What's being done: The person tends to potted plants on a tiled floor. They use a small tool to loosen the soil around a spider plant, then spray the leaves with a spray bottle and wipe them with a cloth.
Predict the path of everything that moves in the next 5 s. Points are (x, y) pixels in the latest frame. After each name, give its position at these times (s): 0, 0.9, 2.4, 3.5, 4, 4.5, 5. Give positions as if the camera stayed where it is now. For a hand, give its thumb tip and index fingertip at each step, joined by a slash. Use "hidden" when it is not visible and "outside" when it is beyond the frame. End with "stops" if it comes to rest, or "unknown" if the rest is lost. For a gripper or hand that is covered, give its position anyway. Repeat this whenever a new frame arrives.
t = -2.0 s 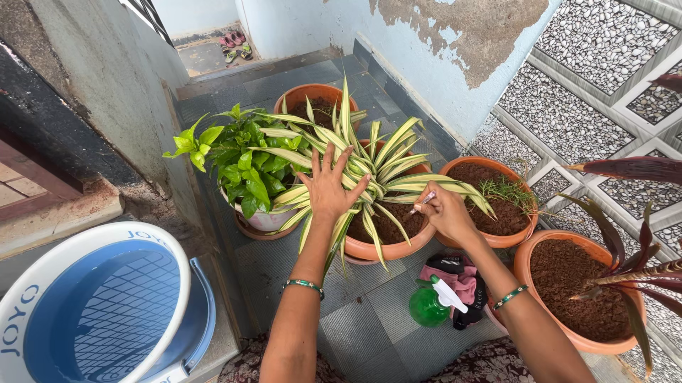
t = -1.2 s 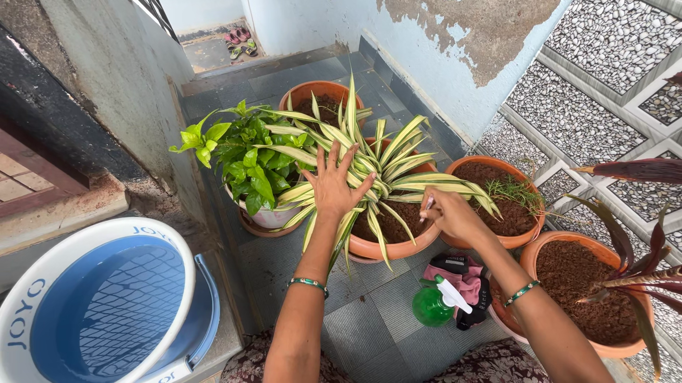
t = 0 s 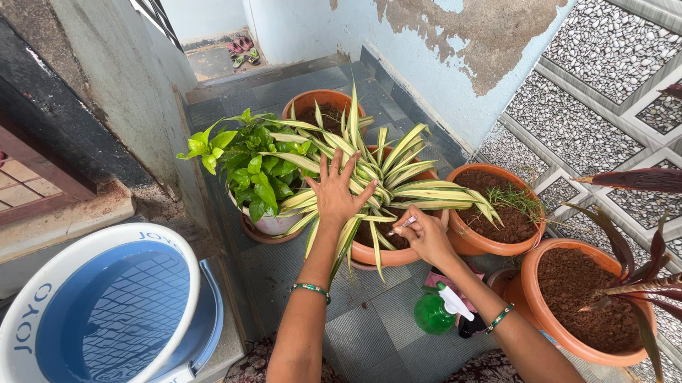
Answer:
spider plant in terracotta-colored pot: (388, 204) (388, 204) (381, 208) (384, 218) stops
small knife with pink-white handle: (403, 226) (412, 215) hidden (482, 209) (424, 196) (422, 201) (404, 204)
left hand: (376, 183)/(359, 152) (376, 183)/(358, 152) (340, 233)/(348, 239) (405, 211)/(418, 185) (384, 190)/(389, 165) stops
right hand: (400, 227)/(406, 223) (407, 217)/(411, 213) (415, 248)/(414, 239) (480, 209)/(476, 202) (420, 201)/(418, 196) (420, 200)/(417, 195) (406, 207)/(401, 204)

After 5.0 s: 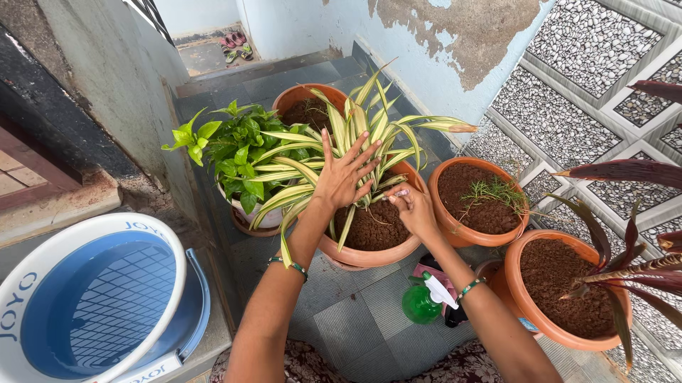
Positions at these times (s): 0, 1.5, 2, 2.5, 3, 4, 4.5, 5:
small knife with pink-white handle: (392, 196) (387, 222) (410, 197) (389, 211) (402, 196) (408, 200) (410, 188) (425, 188)
left hand: (373, 180)/(378, 159) (373, 180)/(379, 157) (374, 180)/(381, 158) (375, 181)/(383, 159) (374, 182)/(384, 159) (374, 183)/(383, 160) (375, 184)/(385, 161) (378, 190)/(391, 164)
right hand: (394, 198)/(389, 195) (389, 220)/(391, 221) (410, 199)/(406, 198) (393, 211)/(391, 207) (402, 203)/(401, 201) (407, 204)/(409, 201) (407, 191)/(406, 191) (423, 188)/(424, 186)

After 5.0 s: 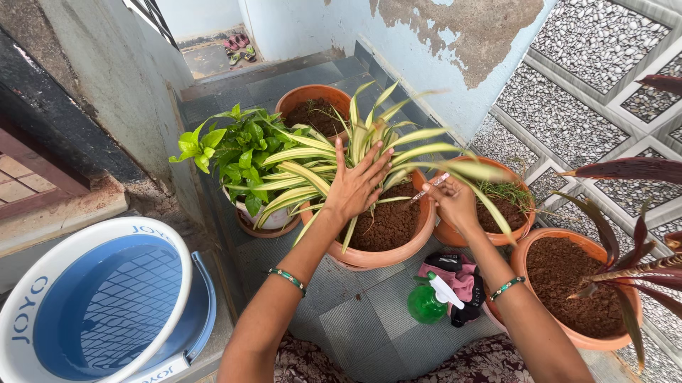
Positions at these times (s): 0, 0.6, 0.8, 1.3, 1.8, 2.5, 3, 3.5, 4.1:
small knife with pink-white handle: (428, 188) (488, 213) (518, 222) (514, 217) (501, 212) (515, 217) (452, 212) (396, 224) (404, 221)
left hand: (381, 191)/(394, 165) (410, 281)/(412, 291) (350, 252)/(346, 246) (323, 235)/(342, 237) (303, 207)/(301, 221) (429, 224)/(438, 205) (395, 194)/(395, 163) (393, 190)/(389, 162) (396, 191)/(389, 162)
right hand: (426, 188)/(428, 186) (486, 208)/(484, 211) (519, 218)/(515, 222) (519, 214)/(515, 218) (506, 209)/(502, 214) (520, 213)/(514, 217) (455, 211)/(450, 211) (399, 224)/(397, 219) (404, 223)/(407, 218)

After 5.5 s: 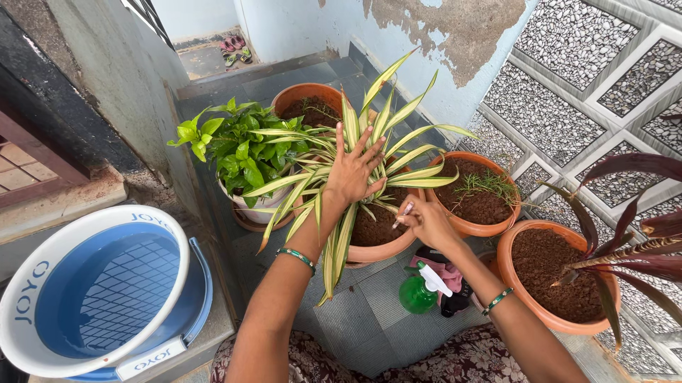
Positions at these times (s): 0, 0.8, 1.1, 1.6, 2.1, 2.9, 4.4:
small knife with pink-white handle: (402, 216) (411, 216) (420, 189) (408, 177) (413, 187) (410, 198) (519, 242)
left hand: (385, 180)/(381, 154) (385, 180)/(380, 154) (384, 179)/(380, 154) (384, 179)/(379, 154) (383, 178)/(379, 154) (383, 178)/(379, 154) (379, 230)/(371, 233)
right hand: (399, 218)/(401, 214) (412, 219)/(413, 215) (417, 192)/(419, 187) (406, 177)/(409, 176) (411, 187)/(414, 183) (407, 201)/(410, 196) (474, 216)/(476, 212)

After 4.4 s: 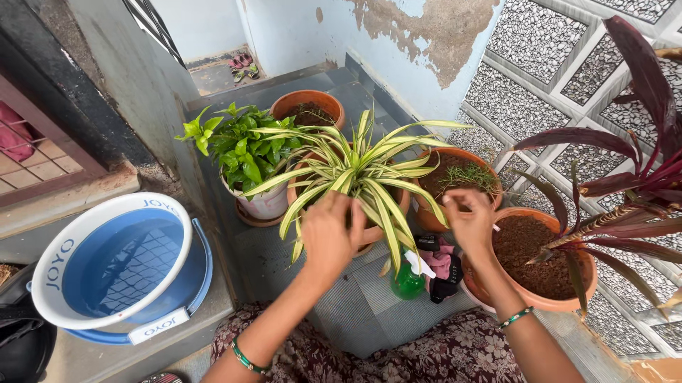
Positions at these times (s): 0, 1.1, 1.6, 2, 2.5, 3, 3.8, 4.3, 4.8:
green spray bottle with white trigger: (410, 277) (410, 277) (406, 273) (439, 264) (435, 268) (433, 273) (410, 247) stops
left hand: (355, 211)/(348, 214) (351, 227)/(349, 206) (388, 267)/(371, 232) (445, 291)/(422, 249) (435, 291)/(423, 251) (309, 177)/(301, 173) (339, 168)/(329, 160) (333, 164)/(333, 167) (316, 148)/(335, 163)
right hand: (447, 201)/(449, 197) (420, 233)/(425, 213) (414, 266)/(413, 253) (442, 234)/(449, 216) (417, 248)/(414, 218) (410, 247)/(404, 238) (384, 222)/(381, 214) stops

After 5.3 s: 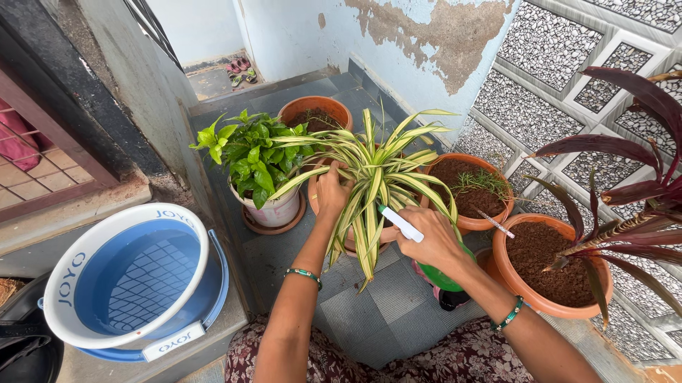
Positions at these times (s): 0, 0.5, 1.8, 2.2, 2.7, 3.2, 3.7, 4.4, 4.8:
green spray bottle with white trigger: (433, 256) (438, 255) (433, 250) (448, 256) (442, 252) (434, 245) stops
left hand: (352, 181)/(343, 167) (348, 175)/(344, 167) (328, 153)/(330, 154) (360, 176)/(362, 150) (354, 150)/(358, 159) (339, 135)/(352, 147) (366, 175)/(353, 150) (360, 157)/(353, 163) (360, 150)/(358, 160)
right hand: (405, 233)/(402, 227) (409, 230)/(405, 221) (405, 229)/(403, 222) (418, 229)/(414, 222) (415, 226)/(412, 222) (411, 223)/(406, 214) stops

